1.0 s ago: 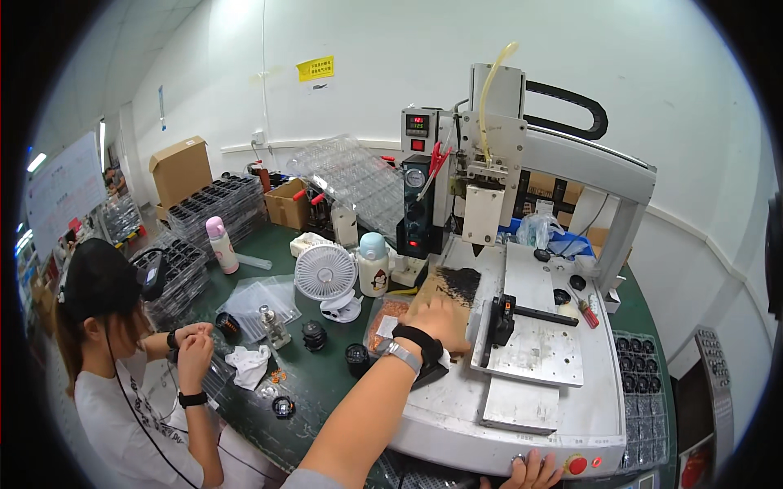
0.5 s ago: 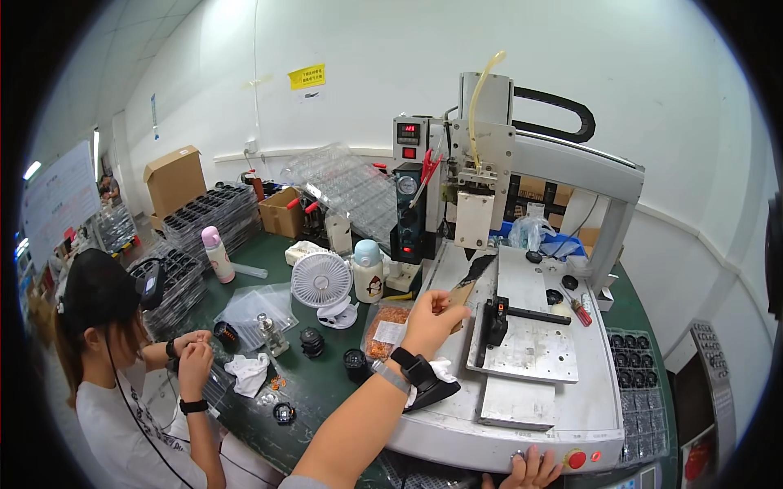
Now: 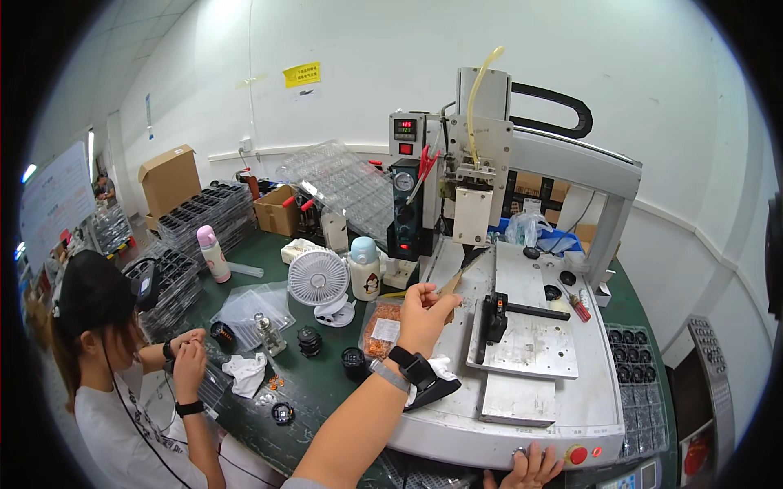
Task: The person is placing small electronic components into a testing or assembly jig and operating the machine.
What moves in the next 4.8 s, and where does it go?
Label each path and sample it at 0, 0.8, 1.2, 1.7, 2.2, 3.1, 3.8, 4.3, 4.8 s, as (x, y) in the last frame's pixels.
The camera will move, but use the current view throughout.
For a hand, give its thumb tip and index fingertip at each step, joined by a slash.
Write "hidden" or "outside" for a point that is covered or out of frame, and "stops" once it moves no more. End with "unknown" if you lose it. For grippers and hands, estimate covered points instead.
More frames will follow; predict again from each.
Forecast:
brown cardboard piece with black stains: (456, 280) (451, 284) (448, 282) (448, 283) (448, 284) (456, 297) (435, 310) stops
left hand: (456, 298)/(435, 288) (455, 298)/(428, 287) (454, 302)/(430, 289) (455, 302)/(433, 293) (455, 301)/(434, 294) (460, 333)/(438, 302) (429, 340)/(418, 304) (424, 338)/(420, 301) (422, 335)/(417, 301)

